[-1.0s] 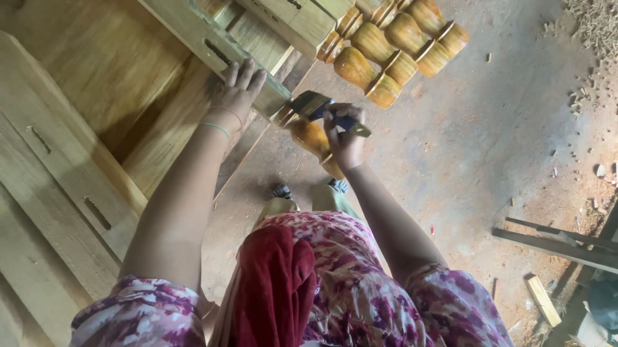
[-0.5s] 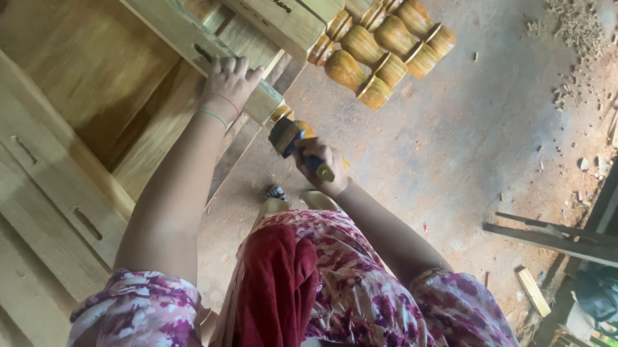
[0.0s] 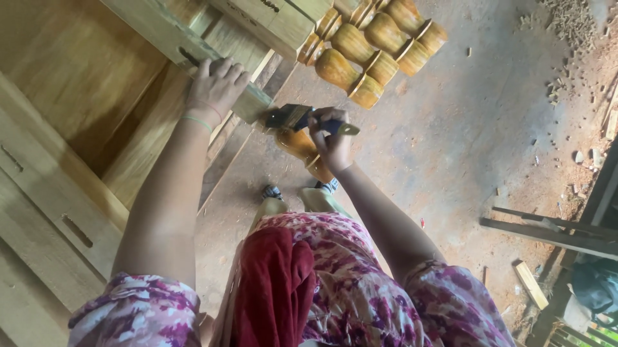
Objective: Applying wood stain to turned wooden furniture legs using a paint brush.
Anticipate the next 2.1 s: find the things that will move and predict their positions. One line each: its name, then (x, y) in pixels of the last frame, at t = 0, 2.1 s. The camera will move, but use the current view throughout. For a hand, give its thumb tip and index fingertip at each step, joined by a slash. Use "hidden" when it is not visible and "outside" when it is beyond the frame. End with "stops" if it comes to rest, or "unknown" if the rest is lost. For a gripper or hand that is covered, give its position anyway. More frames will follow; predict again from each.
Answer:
paint brush with dark blue handle: (311, 121) (297, 141)
left hand: (227, 103)/(246, 70) (216, 104)/(227, 81)
right hand: (310, 123)/(325, 118) (295, 149)/(306, 142)

